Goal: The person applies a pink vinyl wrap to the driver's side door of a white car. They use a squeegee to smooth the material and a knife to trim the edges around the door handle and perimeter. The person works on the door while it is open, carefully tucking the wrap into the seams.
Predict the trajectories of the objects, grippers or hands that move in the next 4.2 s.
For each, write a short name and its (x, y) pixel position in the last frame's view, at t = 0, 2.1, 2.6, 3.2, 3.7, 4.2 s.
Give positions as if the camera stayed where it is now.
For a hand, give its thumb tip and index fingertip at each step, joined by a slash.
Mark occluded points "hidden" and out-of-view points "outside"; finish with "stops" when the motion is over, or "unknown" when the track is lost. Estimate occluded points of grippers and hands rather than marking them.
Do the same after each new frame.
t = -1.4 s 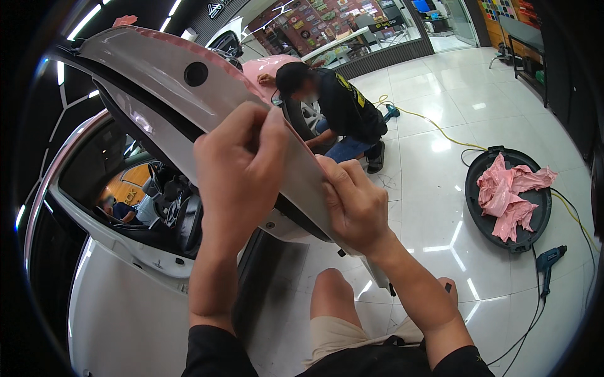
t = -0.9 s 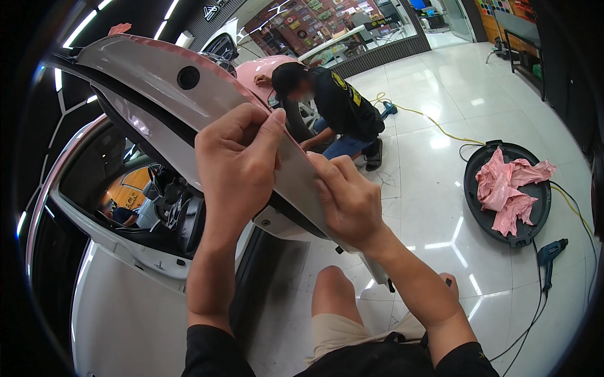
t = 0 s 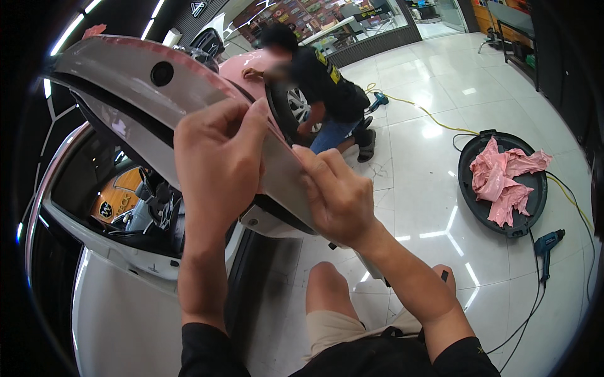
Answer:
pink-wrapped car door: (189, 118) hidden hidden (291, 241) (307, 215) (307, 200)
right hand: (306, 177)/(300, 146) (415, 265)/(419, 266) (406, 264)/(411, 267) (410, 262)/(415, 266) (435, 233)/(437, 234) (389, 263)/(394, 262)

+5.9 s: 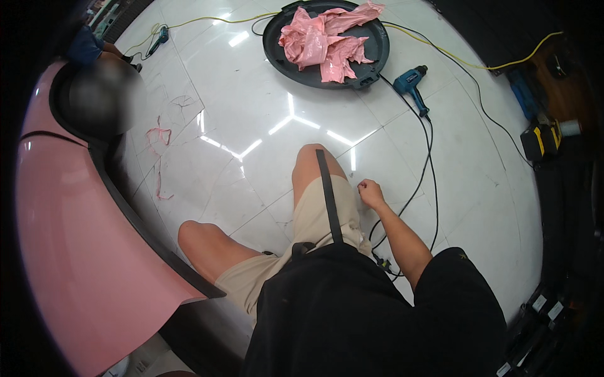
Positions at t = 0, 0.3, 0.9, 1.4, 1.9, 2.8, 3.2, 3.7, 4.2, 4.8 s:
right hand: (359, 186)/(358, 186) (358, 200)/(359, 205) (358, 210)/(356, 198) (335, 223)/(332, 213) (355, 209)/(357, 199) (152, 253)/(135, 231) unknown

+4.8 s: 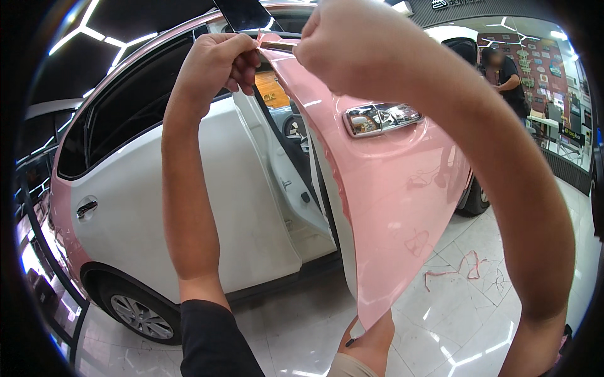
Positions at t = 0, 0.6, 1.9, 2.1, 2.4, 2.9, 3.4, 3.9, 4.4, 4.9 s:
snap-off utility knife: (288, 47) (304, 88) (318, 63) (299, 63) (295, 61) (290, 52) (299, 70) (316, 103) (341, 155) (355, 192)
left hand: (250, 39)/(254, 64) (247, 40)/(253, 63) (254, 22)/(251, 37) (251, 19)/(249, 31) (259, 18)/(253, 31) (260, 16)/(254, 32) (253, 19)/(248, 32) (259, 16)/(255, 31) (252, 17)/(245, 30) (245, 16)/(242, 26)
right hand: (316, 57)/(330, 67) (329, 117)/(337, 117) (342, 77)/(351, 87) (323, 86)/(335, 91) (322, 85)/(332, 93) (325, 67)/(329, 70) (333, 102)/(343, 104) (344, 126)/(357, 145) (359, 190)/(363, 199) (369, 225)/(373, 232)

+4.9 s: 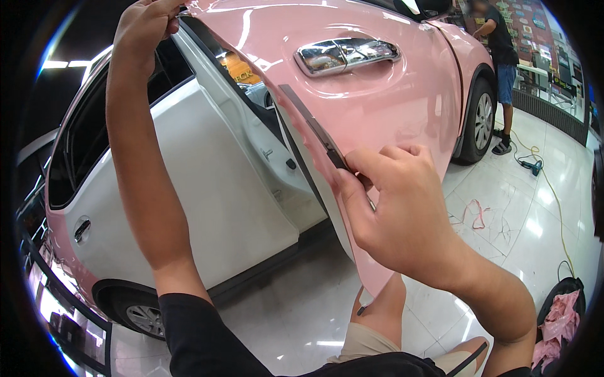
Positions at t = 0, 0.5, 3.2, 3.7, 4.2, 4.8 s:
pink-wrapped car door: (377, 118) (377, 118) (377, 118) (377, 118) (377, 118) (366, 124)
snap-off utility knife: (325, 141) (342, 174) (373, 281) (378, 299) (386, 312) (398, 27)
left hand: outside/(183, 5) outside unknown
right hand: (348, 177)/(356, 185) (356, 209)/(357, 208) (386, 301)/(386, 294) (386, 309)/(389, 303) (392, 313)/(399, 320) (420, 77)/(389, 43)

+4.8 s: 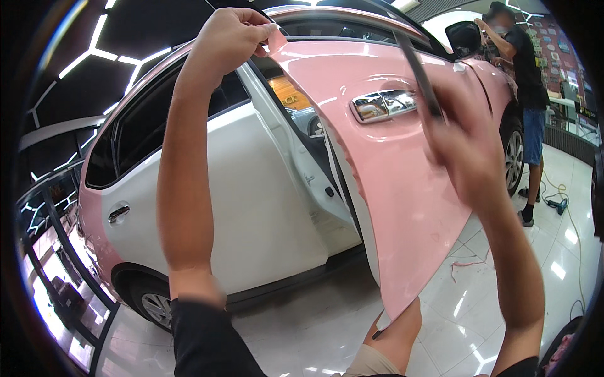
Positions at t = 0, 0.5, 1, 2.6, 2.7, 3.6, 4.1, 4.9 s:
pink-wrapped car door: (401, 160) (406, 152) (401, 153) (404, 158) (404, 158) (404, 158) (426, 163) (436, 162)
snap-off utility knife: (425, 85) (292, 13) hidden (355, 22) (356, 22) (359, 85) (397, 176) (410, 193)
thin pink vinyl strip: (343, 151) (343, 151) (343, 151) (343, 151) (343, 151) (334, 139) (348, 179) (357, 183)
left hand: (279, 21)/(271, 27) (289, 38)/(270, 48) (268, 35)/(273, 47) (279, 58)/(268, 54) (279, 59)/(270, 56) (330, 155)/(326, 165) (320, 103)/(337, 134) (354, 119)/(338, 135)
right hand: (439, 125)/(418, 98) (279, 36)/(281, 35) (277, 37)/(283, 36) (334, 34)/(325, 42) (335, 34)/(326, 42) (317, 108)/(328, 130) (346, 189)/(346, 212) (360, 204)/(358, 218)

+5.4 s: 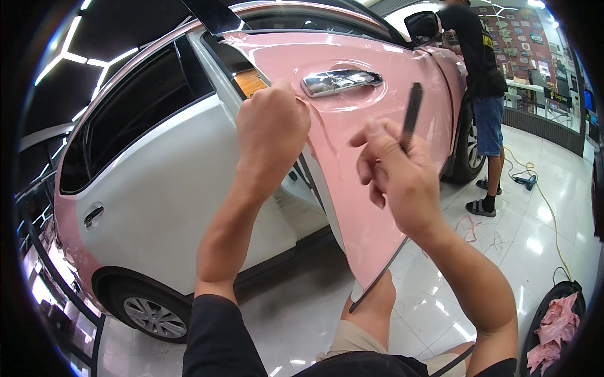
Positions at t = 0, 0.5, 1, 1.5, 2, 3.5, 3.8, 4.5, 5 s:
pink-wrapped car door: (363, 141) (369, 145) (374, 146) (362, 148) (362, 148) (367, 179) (379, 171) (478, 177) (489, 171)
snap-off utility knife: (410, 127) (433, 156) (446, 306) (427, 334) hidden (432, 340) (433, 340) hidden hidden
thin pink vinyl strip: (308, 118) (296, 144) (297, 156) (280, 164) (275, 181) hidden hidden hidden hidden
left hand: (295, 96)/(287, 102) (278, 131)/(258, 136) (289, 98)/(280, 120) (287, 105)/(274, 124) (280, 117)/(269, 142) (349, 262)/(342, 259) (354, 269)/(354, 270) (357, 273)/(356, 270) (419, 282)/(414, 274)
right hand: (374, 118)/(354, 144) (413, 153)/(406, 164) (446, 309)/(445, 306) (427, 337)/(438, 333) (408, 290)/(407, 285) (431, 348)/(440, 344) (433, 346)/(441, 343) (465, 271)/(464, 268) (436, 265)/(444, 242)

